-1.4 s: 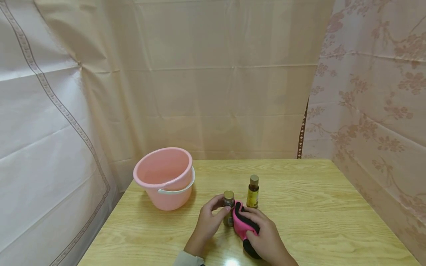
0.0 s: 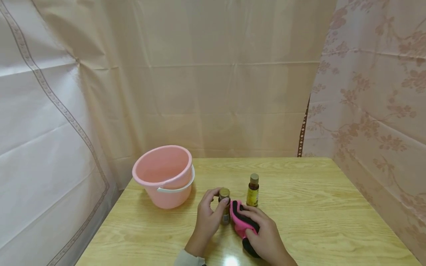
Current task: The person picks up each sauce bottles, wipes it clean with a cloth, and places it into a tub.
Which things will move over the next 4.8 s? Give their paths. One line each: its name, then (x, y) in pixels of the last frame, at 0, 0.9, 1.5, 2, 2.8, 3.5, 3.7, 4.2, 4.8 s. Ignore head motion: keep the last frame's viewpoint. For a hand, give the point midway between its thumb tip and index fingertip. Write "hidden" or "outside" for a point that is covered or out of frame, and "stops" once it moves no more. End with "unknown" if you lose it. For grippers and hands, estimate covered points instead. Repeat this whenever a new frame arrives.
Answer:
brown sauce bottle with gold cap: (225, 207) (209, 183) (190, 153) (178, 143) (171, 158) (171, 168) (172, 169) stops
left hand: (226, 193) (211, 170) (191, 139) (177, 129) (168, 144) (171, 157) (171, 161) (172, 167) (173, 164)

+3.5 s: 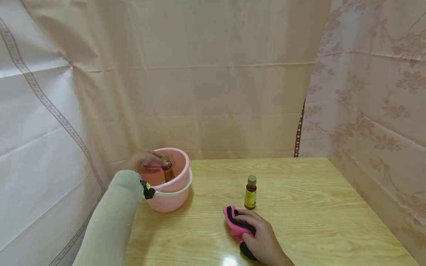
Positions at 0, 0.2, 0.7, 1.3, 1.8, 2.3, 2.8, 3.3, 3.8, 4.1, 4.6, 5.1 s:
sauce bottle with yellow label: (251, 192) (251, 192) (251, 192) (251, 192) (251, 192) (251, 192) (251, 192) (251, 192) (251, 193) (251, 194) (244, 200) (235, 207)
pink and black cloth: (239, 228) (238, 229) (239, 229) (239, 229) (239, 228) (241, 227) (252, 223) (270, 208) (273, 206) (274, 206) (272, 205) (264, 207)
left hand: (168, 160) (168, 163) (169, 169) (169, 167) (173, 154) (202, 152) (235, 172) (255, 178) (256, 179) (255, 181) (248, 186) (239, 193)
right hand: (240, 226) (240, 226) (240, 226) (240, 226) (240, 226) (243, 223) (258, 219) (278, 205) (282, 204) (282, 203) (279, 203) (269, 203)

